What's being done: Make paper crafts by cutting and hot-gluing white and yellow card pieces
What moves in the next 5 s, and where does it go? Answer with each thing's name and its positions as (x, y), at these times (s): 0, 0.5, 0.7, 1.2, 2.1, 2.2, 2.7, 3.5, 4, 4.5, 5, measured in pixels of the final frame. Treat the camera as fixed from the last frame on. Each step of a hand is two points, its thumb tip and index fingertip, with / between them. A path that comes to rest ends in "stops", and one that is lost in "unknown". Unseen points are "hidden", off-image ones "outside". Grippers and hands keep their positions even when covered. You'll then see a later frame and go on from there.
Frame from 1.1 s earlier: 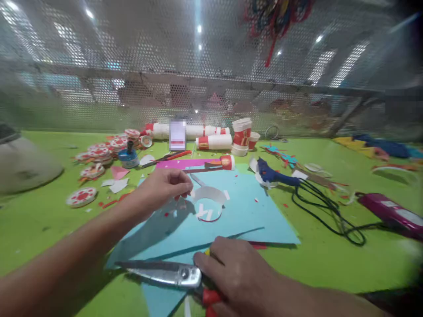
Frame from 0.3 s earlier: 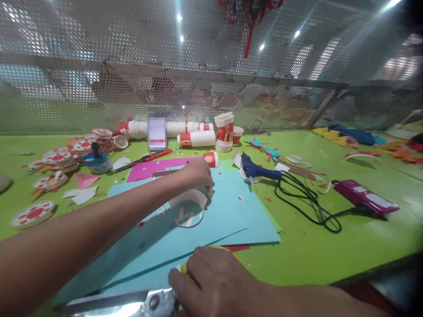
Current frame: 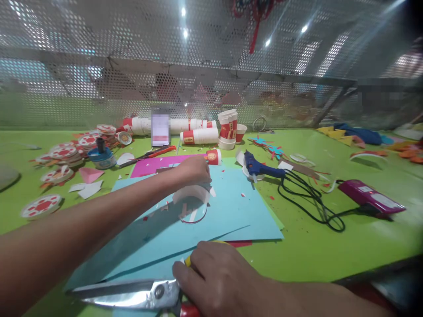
large scissors with red and yellow handles: (161, 292) (163, 289) (163, 289) (164, 285) (165, 287) (164, 288) (163, 290) (208, 241) hidden hidden hidden
small white card piece: (183, 212) (183, 212) hidden hidden hidden hidden hidden (113, 189) (83, 297) hidden hidden
left hand: (208, 184)/(209, 184) (185, 182)/(187, 185) unknown
right hand: (183, 286)/(186, 280) (188, 312)/(182, 283) (194, 308)/(183, 285) (194, 305)/(181, 280) (197, 307)/(179, 281) (198, 308)/(180, 282) (196, 306)/(182, 282) (207, 271)/(191, 242) unknown

